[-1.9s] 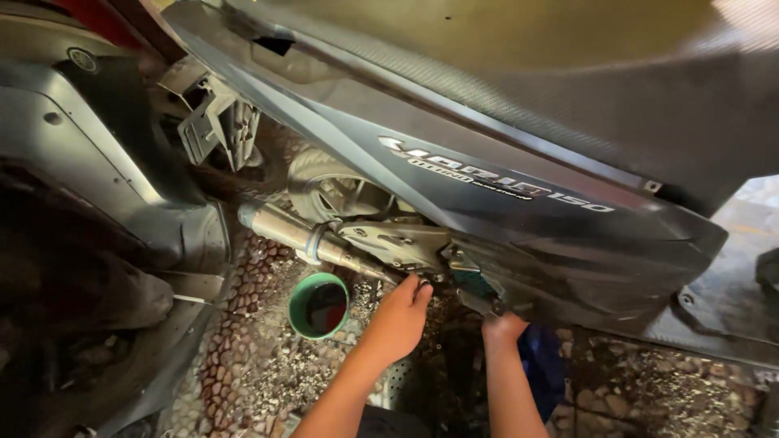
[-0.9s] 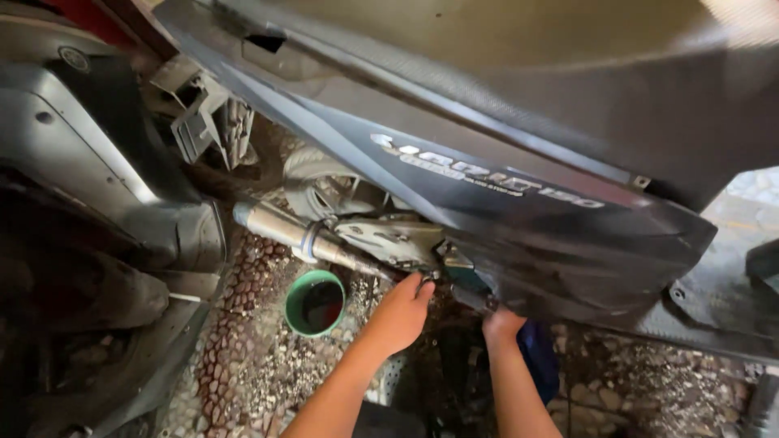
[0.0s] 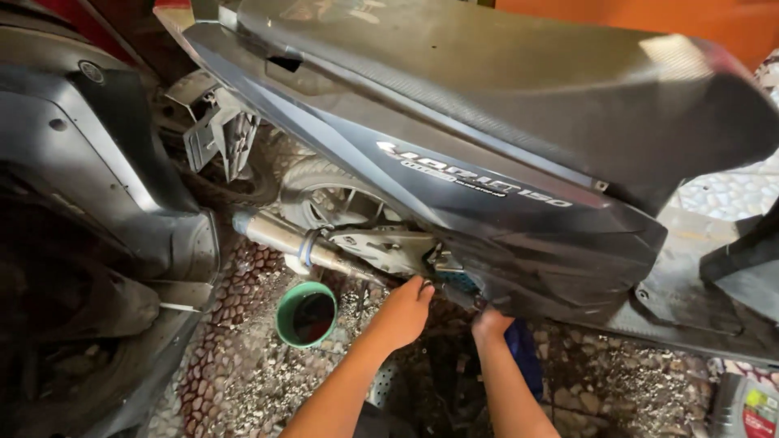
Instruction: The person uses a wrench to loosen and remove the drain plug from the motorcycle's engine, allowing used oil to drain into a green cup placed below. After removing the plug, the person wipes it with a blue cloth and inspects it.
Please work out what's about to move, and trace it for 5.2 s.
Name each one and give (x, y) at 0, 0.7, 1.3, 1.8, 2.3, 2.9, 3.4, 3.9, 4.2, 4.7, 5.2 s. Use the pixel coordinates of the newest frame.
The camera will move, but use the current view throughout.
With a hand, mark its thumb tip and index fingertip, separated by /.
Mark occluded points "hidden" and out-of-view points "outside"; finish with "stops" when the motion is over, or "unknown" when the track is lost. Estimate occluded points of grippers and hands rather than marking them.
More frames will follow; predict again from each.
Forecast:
left hand: (430, 285)/(423, 285) (431, 287)/(427, 284) (440, 303)/(432, 291) (446, 297)/(433, 282) (450, 295)/(437, 289) (451, 295)/(440, 295) (451, 295)/(440, 294) (455, 298)/(442, 292) (459, 296)/(445, 292) (456, 293)/(442, 285) (459, 292)/(446, 285)
right hand: (499, 287)/(514, 278) (462, 312)/(443, 303) (483, 330)/(482, 326) (504, 301)/(516, 291) (495, 299)/(515, 294) (490, 299)/(507, 291) (494, 300)/(518, 297) (491, 299)/(486, 294) (489, 285)/(465, 276) (497, 285)/(480, 272) (493, 297)/(488, 289)

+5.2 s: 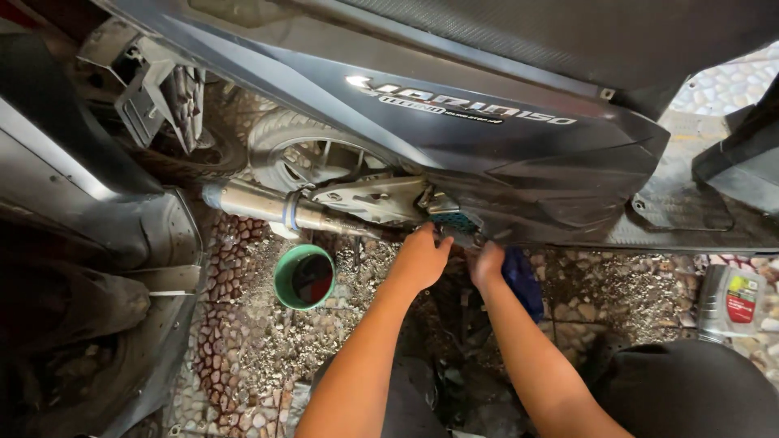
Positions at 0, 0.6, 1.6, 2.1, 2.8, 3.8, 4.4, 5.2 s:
left hand: (449, 239)/(435, 232) (449, 236)/(432, 228) (446, 236)/(431, 228) (447, 237)/(432, 232) (446, 236)/(432, 229) (432, 247)/(421, 231) (460, 236)/(456, 221) (447, 224)/(445, 211)
right hand: (484, 234)/(478, 226) (498, 223)/(512, 216) (499, 226)/(514, 221) (499, 225)/(507, 218) (485, 221)/(464, 212) (479, 310)/(487, 307) (480, 323)/(484, 314) (443, 329)/(447, 326)

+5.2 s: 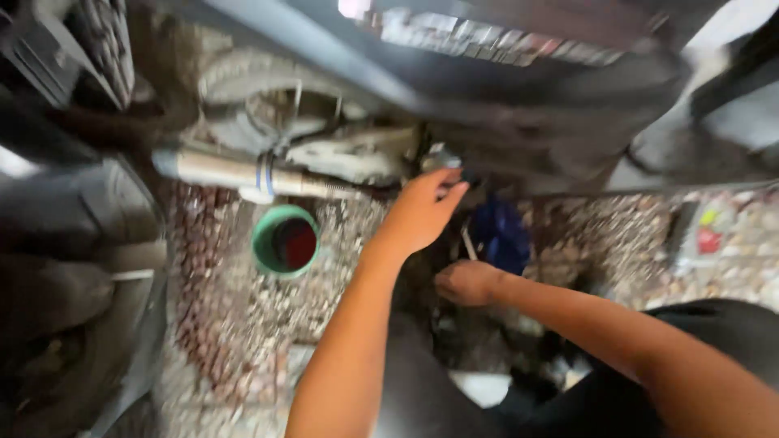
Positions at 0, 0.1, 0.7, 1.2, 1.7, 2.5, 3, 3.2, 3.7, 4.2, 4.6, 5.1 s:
brass-colored drain plug: hidden hidden (551, 172) (545, 180) (526, 182) (538, 197) (545, 184) (545, 191) (547, 192) (542, 190) (537, 186) (544, 190)
left hand: (464, 185)/(458, 169) (456, 185)/(451, 170) (544, 184)/(543, 173) (538, 194)/(538, 171) (520, 193)/(531, 182) (528, 188)/(540, 209) (544, 203)/(542, 180) (549, 208)/(547, 180) (551, 210)/(544, 184) (549, 207)/(544, 173) (543, 206)/(538, 177) (548, 211)/(544, 180)
right hand: (449, 291)/(452, 287) (456, 277)/(456, 271) (554, 188)/(563, 169) (561, 187)/(568, 165) (547, 197)/(543, 178) (535, 210)/(538, 184) (545, 193)/(546, 189) (545, 194)/(544, 204) (562, 174)/(540, 206) (569, 173)/(543, 185) (571, 186)/(563, 156) (578, 193)/(559, 176)

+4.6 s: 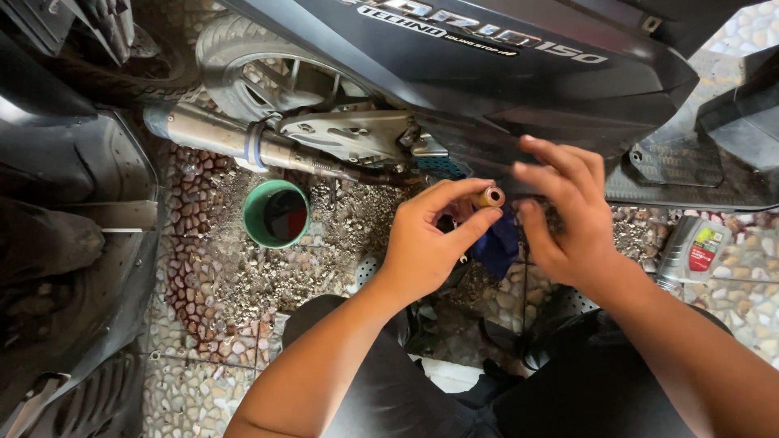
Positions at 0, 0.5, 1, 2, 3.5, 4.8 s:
green plastic cup: (276, 213) (276, 213) (276, 213) (276, 213) (276, 213) (297, 219)
brass-colored drain plug: (491, 196) (497, 202) (495, 201) (503, 219) (487, 202) (213, 247)
left hand: (495, 218)/(492, 186) (497, 224)/(498, 191) (497, 222)/(497, 191) (509, 238)/(500, 207) (487, 218)/(487, 187) (214, 254)/(209, 241)
right hand: (529, 199)/(519, 167) (534, 207)/(511, 189) (537, 205)/(506, 186) (521, 216)/(512, 198) (520, 203)/(487, 188) (343, 223)/(350, 231)

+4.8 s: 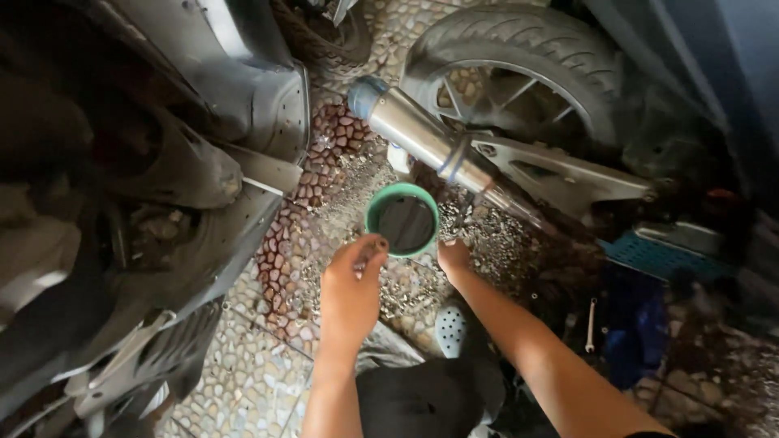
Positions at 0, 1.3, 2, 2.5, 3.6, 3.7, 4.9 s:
green plastic cup: (402, 220) (470, 291) (504, 309) stops
brass-colored drain plug: (380, 246) (539, 274) (598, 268) (584, 260) (591, 269) (583, 264) (583, 248)
left hand: (379, 255)/(377, 237) (530, 282)/(533, 258) (592, 282)/(601, 258) (579, 275)/(587, 251) (589, 280)/(598, 257) (579, 278)/(589, 254) (575, 266)/(585, 240)
right hand: (437, 239)/(439, 249) (482, 284)/(494, 282) (470, 312)/(480, 285) (469, 306)/(480, 285) (466, 300)/(477, 274) (465, 298)/(477, 272) (509, 285)/(499, 276)

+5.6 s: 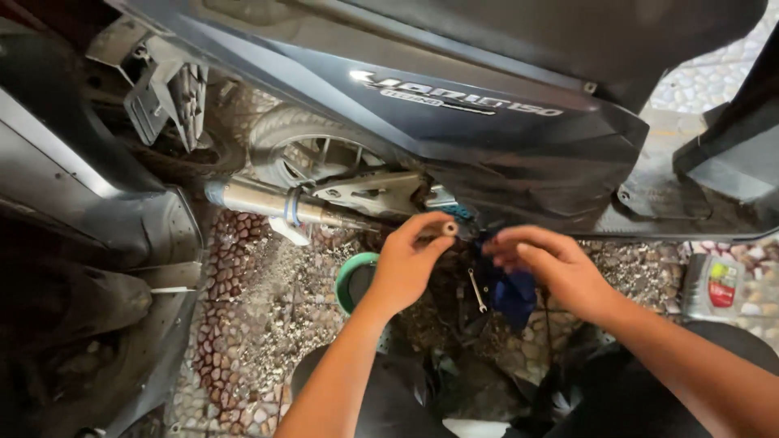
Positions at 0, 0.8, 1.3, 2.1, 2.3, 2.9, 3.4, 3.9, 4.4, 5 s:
brass-colored drain plug: (449, 229) (488, 228) (484, 231) (491, 244) (487, 237) (477, 232) stops
left hand: (448, 241)/(448, 222) (488, 243)/(487, 222) (485, 247)/(484, 226) (488, 253)/(483, 230) (490, 254)/(488, 227) (482, 246)/(480, 221) (479, 243)/(477, 220) (481, 245)/(477, 219) (478, 244)/(474, 223) (478, 247)/(476, 225)
right hand: (522, 246)/(499, 240) (521, 247)/(502, 224) (515, 243)/(493, 225) (509, 253)/(506, 229) (506, 249)/(501, 225) (512, 247)/(492, 225) (512, 246)/(491, 222) (514, 240)/(502, 223) (512, 243)/(500, 225) (507, 247)/(484, 225)

